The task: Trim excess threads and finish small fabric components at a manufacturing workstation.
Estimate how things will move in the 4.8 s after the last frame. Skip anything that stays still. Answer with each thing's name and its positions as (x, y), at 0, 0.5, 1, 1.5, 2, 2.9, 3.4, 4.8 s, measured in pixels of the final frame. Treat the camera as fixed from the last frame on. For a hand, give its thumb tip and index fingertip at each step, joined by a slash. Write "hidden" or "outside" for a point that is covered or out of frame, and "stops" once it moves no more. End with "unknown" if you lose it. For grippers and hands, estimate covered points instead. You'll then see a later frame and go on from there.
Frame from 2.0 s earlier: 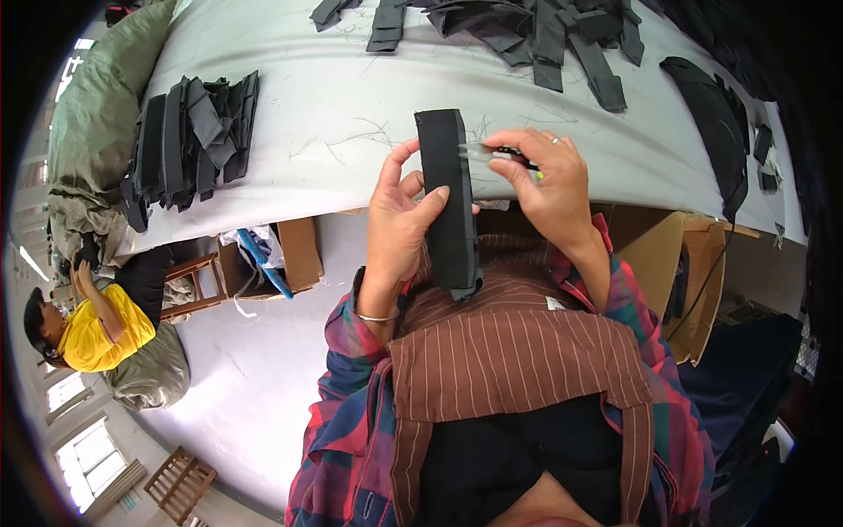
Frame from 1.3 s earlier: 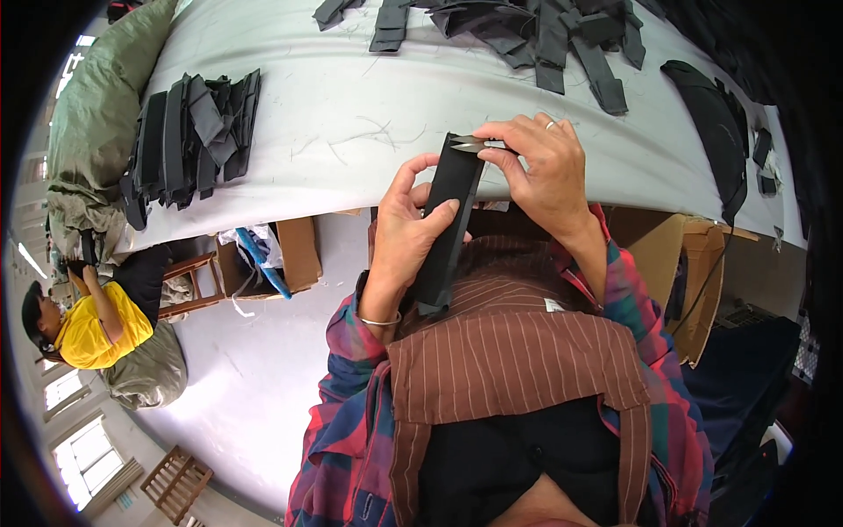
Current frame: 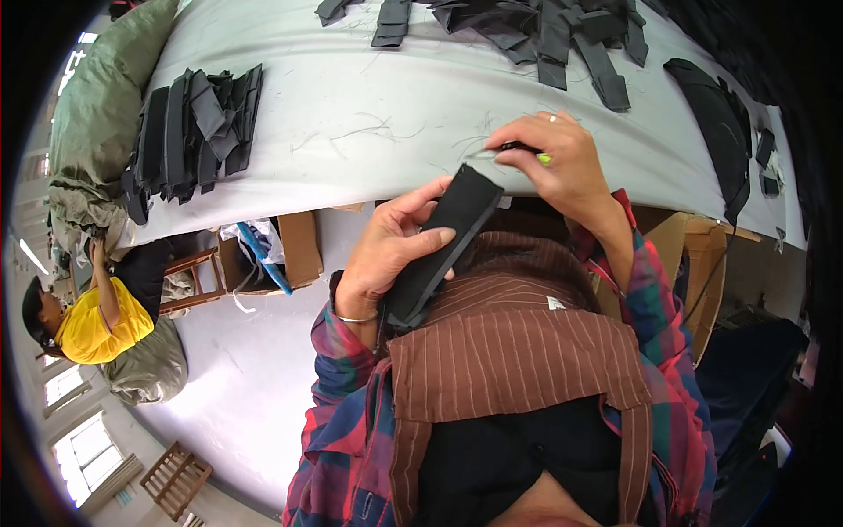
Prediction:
dark gray fabric strap: (448, 240) (450, 243) (457, 229) (447, 218) (447, 202) (446, 197) (449, 201) (443, 188)
thread snips with green cord: (506, 149) (494, 164) (506, 181) (481, 247) (509, 187) (478, 225) (485, 180) (478, 162)
left hand: (449, 236)/(450, 180) (452, 236)/(450, 180) (460, 218)/(447, 157) (433, 206)/(411, 192) (427, 178)/(415, 170) (432, 188)/(427, 153) (437, 195)/(427, 158) (427, 206)/(431, 193)
right hand: (499, 162)/(497, 148) (497, 170)/(488, 154) (487, 176)/(493, 166) (482, 228)/(471, 219) (476, 201)/(466, 174) (466, 231)/(475, 214) (473, 184)/(473, 171) (452, 174)/(457, 136)

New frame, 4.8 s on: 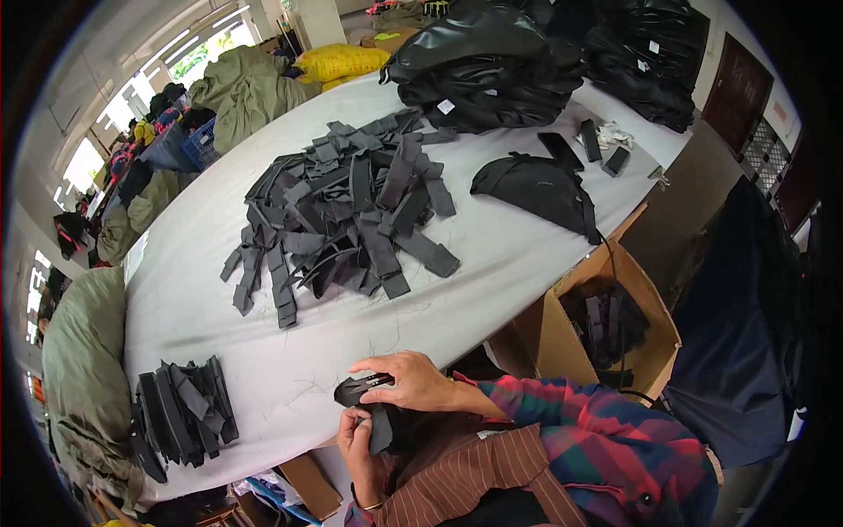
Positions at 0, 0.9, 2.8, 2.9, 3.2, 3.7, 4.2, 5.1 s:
dark gray fabric strap: (370, 406) (375, 400) (337, 405) (337, 405) (333, 404) (338, 405) (336, 404) (377, 419)
thread snips with green cord: (377, 381) (404, 368) (400, 404) (400, 404) (393, 400) (392, 401) (391, 402) (399, 395)
left hand: (367, 422)/(365, 413) (378, 402)/(358, 373) (351, 412)/(318, 394) (350, 412)/(316, 393) (353, 415)/(305, 395) (369, 418)/(308, 397) (355, 412)/(317, 400) (372, 428)/(365, 408)
right hand: (365, 397)/(355, 372) (397, 377)/(395, 364) (403, 410)/(396, 399) (403, 409)/(396, 398) (392, 404)/(391, 395) (388, 408)/(390, 401) (387, 408)/(391, 403) (402, 397)/(401, 391)

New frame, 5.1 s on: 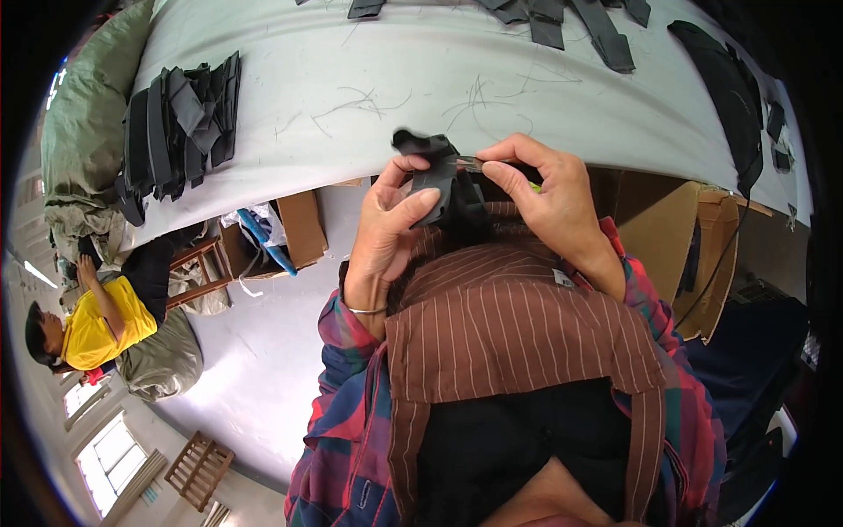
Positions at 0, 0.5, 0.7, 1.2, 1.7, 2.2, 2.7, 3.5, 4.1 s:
thread snips with green cord: (487, 166) (487, 173) (487, 171) (489, 175) (489, 177) (482, 178) (482, 198) (502, 85) (470, 228)
left hand: (430, 193)/(428, 159) (435, 211)/(421, 144) (440, 211)/(427, 146) (440, 210)/(429, 146) (441, 211)/(434, 150) (446, 215)/(441, 151) (453, 210)/(449, 149) (451, 194)/(429, 151) (408, 154)/(429, 164)
right hand: (492, 170)/(491, 161) (489, 175)/(487, 169) (486, 173)/(487, 166) (484, 179)/(493, 171) (486, 181)/(491, 174) (478, 190)/(474, 171) (469, 205)/(477, 199) (462, 98)/(465, 101) (465, 202)/(441, 194)

